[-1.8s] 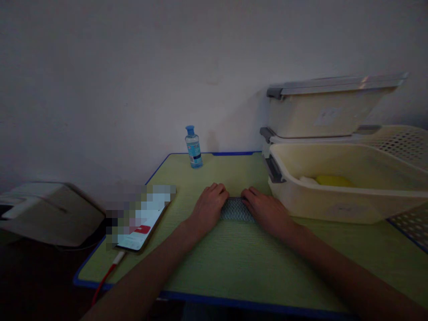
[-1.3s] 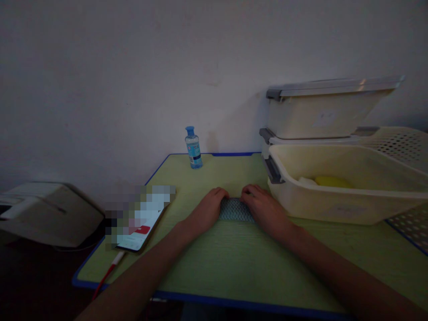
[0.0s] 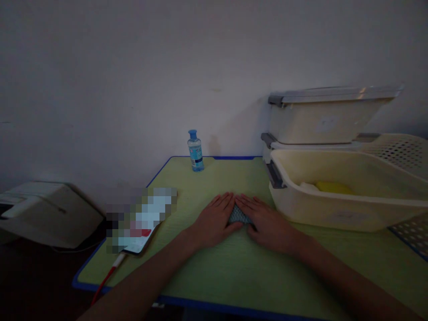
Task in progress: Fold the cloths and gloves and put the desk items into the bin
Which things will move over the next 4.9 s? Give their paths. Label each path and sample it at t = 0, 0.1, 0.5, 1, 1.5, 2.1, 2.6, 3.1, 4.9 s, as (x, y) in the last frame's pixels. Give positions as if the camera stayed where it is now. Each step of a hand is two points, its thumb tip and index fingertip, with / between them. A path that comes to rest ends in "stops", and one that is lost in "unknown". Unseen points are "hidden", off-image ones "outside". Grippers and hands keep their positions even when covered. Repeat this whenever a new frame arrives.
folded green mesh cloth: (238, 214) (239, 214) (239, 205) (237, 201) (239, 208) (292, 190) (355, 121) (316, 163) (299, 199)
left hand: (241, 223)/(237, 198) (242, 225)/(237, 198) (230, 210)/(238, 197) (231, 211)/(234, 210) (233, 213)/(238, 206) (277, 223)/(271, 226) (346, 158)/(331, 164) (256, 164)/(253, 160) (265, 198)/(263, 182)
right hand: (249, 223)/(234, 200) (253, 222)/(234, 200) (251, 205)/(242, 198) (250, 201)/(248, 200) (252, 216)/(240, 205) (300, 178)/(304, 173) (361, 113)/(350, 115) (315, 153)/(313, 154) (330, 211)/(304, 204)

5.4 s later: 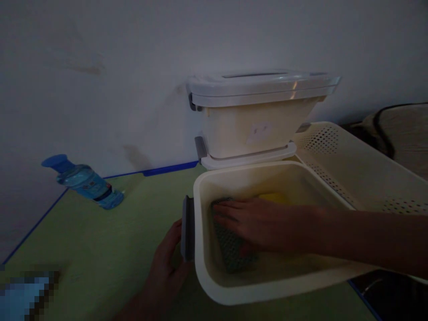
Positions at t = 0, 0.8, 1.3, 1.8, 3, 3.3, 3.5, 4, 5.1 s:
small bottle with blue cap and label: (88, 183) (88, 183) (88, 183) (88, 183) (92, 181) (103, 185) (116, 188) (151, 200) (148, 237)
left hand: (194, 251)/(191, 223) (195, 248)/(197, 222) (195, 247)/(196, 221) (188, 236)/(195, 227) (117, 192)/(85, 182) (123, 195)/(116, 187) (137, 202)/(132, 193) (168, 215)/(161, 209) (163, 262)/(162, 227)
right hand: (240, 248)/(218, 222) (263, 249)/(229, 219) (271, 265)/(237, 243) unknown

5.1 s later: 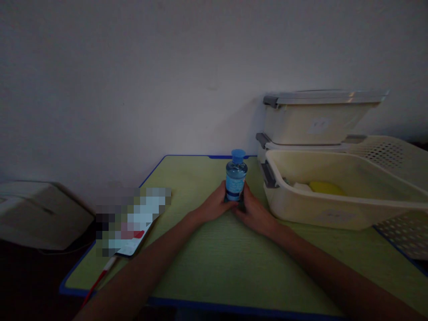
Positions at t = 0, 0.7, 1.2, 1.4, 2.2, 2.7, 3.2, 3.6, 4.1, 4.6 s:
left hand: (238, 202)/(237, 182) (238, 189)/(231, 182) (238, 193)/(232, 174) (242, 193)/(232, 171) (245, 197)/(225, 165) (248, 200)/(225, 163) (245, 196)/(225, 165) (245, 196)/(226, 166) (243, 193)/(226, 169) (242, 194)/(226, 169)
right hand: (234, 207)/(235, 175) (229, 208)/(229, 183) (233, 204)/(234, 182) (231, 206)/(234, 180) (234, 203)/(236, 175) (230, 208)/(234, 178) (231, 206)/(233, 180) (231, 206)/(233, 180) (230, 208)/(234, 179) (228, 220)/(233, 181)

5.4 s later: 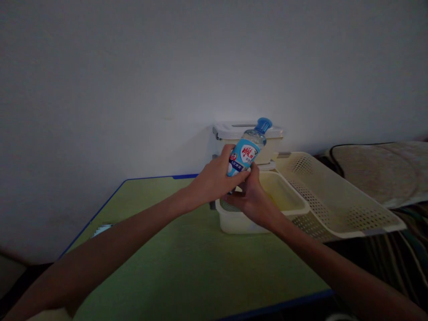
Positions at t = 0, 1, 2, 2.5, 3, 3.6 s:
small bottle with blue cap and label: (245, 154) (255, 193) (250, 208) stops
left hand: (248, 173)/(239, 150) (247, 207)/(255, 192) (230, 212)/(243, 200) (234, 203)/(242, 197) (232, 203)/(237, 200) (232, 203)/(238, 197)
right hand: (222, 192)/(238, 156) (270, 191)/(266, 182) (274, 203)/(267, 204) (275, 201)/(267, 199) (273, 200)/(272, 206) (276, 200)/(271, 198)

